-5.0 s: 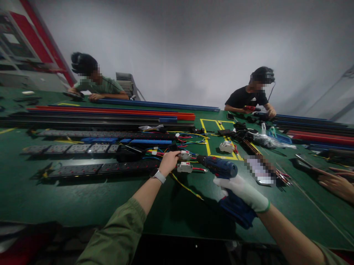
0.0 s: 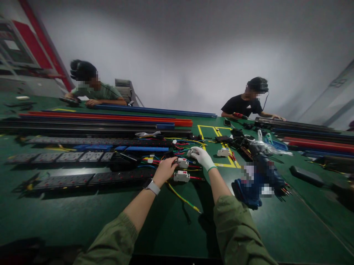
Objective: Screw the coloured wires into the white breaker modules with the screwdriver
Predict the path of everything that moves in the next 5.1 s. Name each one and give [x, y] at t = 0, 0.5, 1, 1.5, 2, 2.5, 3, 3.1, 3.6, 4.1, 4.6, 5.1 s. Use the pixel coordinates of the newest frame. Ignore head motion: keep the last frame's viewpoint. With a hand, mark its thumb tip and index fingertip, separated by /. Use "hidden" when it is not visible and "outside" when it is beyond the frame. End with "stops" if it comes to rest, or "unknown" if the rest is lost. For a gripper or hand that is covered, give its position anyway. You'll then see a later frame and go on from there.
blue cordless screwdriver: [259, 179] [259, 179] [259, 179] [259, 179] [259, 179] [260, 178] [242, 176] [238, 176] [217, 173] [214, 169] stops
left hand: [177, 163]/[178, 157] [177, 163]/[179, 158] [177, 163]/[179, 159] [177, 163]/[179, 159] [177, 163]/[179, 158] [175, 164]/[177, 154] [182, 149]/[190, 142] [186, 149]/[194, 144] [195, 149]/[191, 152] [193, 150]/[189, 152] stops
right hand: [192, 154]/[190, 149] [189, 153]/[186, 148] [190, 154]/[185, 148] [193, 154]/[191, 148] [198, 157]/[200, 144] [248, 190]/[272, 185] unknown

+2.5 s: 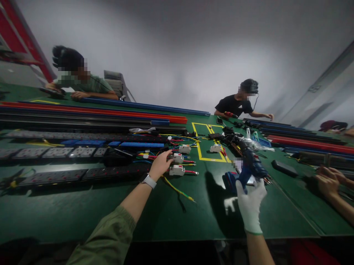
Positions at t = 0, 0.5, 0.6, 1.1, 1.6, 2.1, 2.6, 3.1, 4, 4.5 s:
blue cordless screwdriver: [247, 171] [232, 169] [229, 169] [210, 166] [208, 163] stops
left hand: [171, 159]/[173, 149] [178, 144]/[186, 138] [182, 144]/[189, 140] [190, 144]/[186, 147] [188, 145]/[184, 148] stops

